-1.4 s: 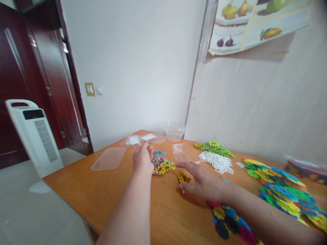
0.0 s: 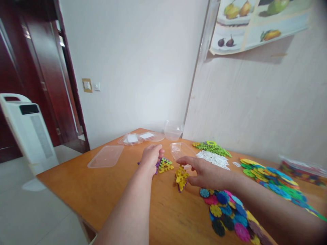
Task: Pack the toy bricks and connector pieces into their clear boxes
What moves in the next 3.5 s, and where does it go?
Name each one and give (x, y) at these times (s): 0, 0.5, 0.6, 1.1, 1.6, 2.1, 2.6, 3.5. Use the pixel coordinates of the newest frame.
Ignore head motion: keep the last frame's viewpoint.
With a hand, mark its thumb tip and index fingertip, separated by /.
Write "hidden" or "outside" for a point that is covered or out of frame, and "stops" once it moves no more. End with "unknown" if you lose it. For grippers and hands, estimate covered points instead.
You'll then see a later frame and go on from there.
grey triangle piece: hidden hidden hidden hidden hidden (153, 160) (167, 148) (180, 164)
left hand: (162, 147)/(162, 149) (163, 146)/(162, 148) (162, 146)/(162, 148) (161, 146)/(160, 148) (144, 143)/(143, 143) (141, 145)/(140, 144) (160, 144)/(161, 146) (174, 150)/(172, 152)
right hand: (189, 180)/(177, 163) (187, 177)/(178, 165) (182, 185)/(179, 166) (184, 188)/(177, 166) (168, 170)/(162, 163) (152, 166)/(150, 162) (168, 154)/(163, 142) (182, 172)/(175, 155)

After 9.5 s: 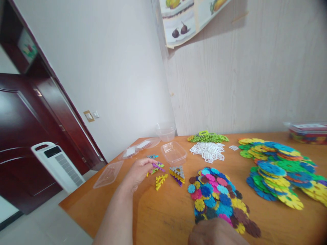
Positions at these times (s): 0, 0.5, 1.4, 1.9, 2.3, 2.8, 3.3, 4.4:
purple triangle piece: (158, 167) (158, 165) (157, 161) (159, 164) (158, 168) (158, 179) (158, 181) (161, 181)
left hand: (153, 167)/(158, 164) (154, 166)/(157, 164) (154, 162)/(155, 156) (155, 166)/(158, 158) (155, 170)/(159, 163) (160, 174)/(156, 177) (159, 178)/(159, 179) (156, 169)/(157, 163)

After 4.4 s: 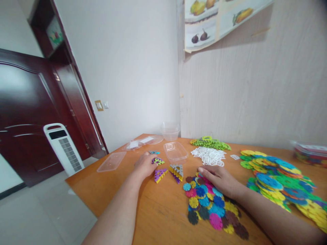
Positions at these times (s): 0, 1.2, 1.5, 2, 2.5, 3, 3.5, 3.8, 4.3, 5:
lime green triangle piece: (158, 161) (161, 172) (160, 172) (160, 172) (160, 172) hidden hidden hidden hidden hidden
purple triangle piece: hidden (158, 160) (158, 160) (156, 160) (154, 160) (160, 170) stops
orange triangle piece: hidden hidden hidden hidden hidden hidden hidden (146, 163) (146, 159) (147, 156)
left hand: (156, 164)/(158, 159) (161, 170)/(158, 171) (154, 161)/(154, 162) (155, 164)/(154, 159) (153, 158)/(151, 157) (157, 166)/(157, 165) (157, 167)/(157, 167) (147, 157)/(147, 159) (149, 164)/(149, 164) (150, 160)/(149, 161)
right hand: (201, 171)/(205, 181) (200, 171)/(202, 181) (200, 171)/(201, 180) (200, 171)/(199, 179) (200, 172)/(198, 177) (200, 172)/(198, 177) (200, 172)/(198, 177) stops

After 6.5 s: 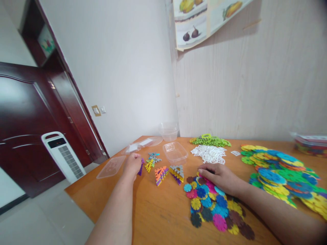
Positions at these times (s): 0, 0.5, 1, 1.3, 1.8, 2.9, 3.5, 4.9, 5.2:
purple triangle piece: (142, 162) (142, 159) (142, 156) (143, 153) (146, 152) (147, 152) (154, 157) (159, 171) (161, 171)

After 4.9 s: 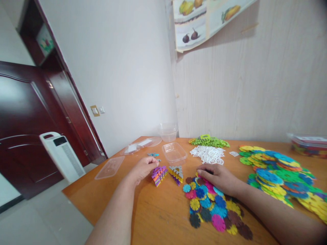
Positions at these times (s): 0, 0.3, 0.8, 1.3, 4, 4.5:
yellow triangle piece: (149, 166) (149, 166) (149, 166) (151, 163) (159, 171) (159, 171)
grey triangle piece: (156, 160) (156, 160) (156, 160) (156, 160) (149, 162) (150, 164)
left hand: (160, 165)/(159, 167) (159, 168)/(158, 169) (141, 157)/(142, 156) (150, 169)/(150, 165) (154, 165)/(148, 164) (150, 169)/(149, 166)

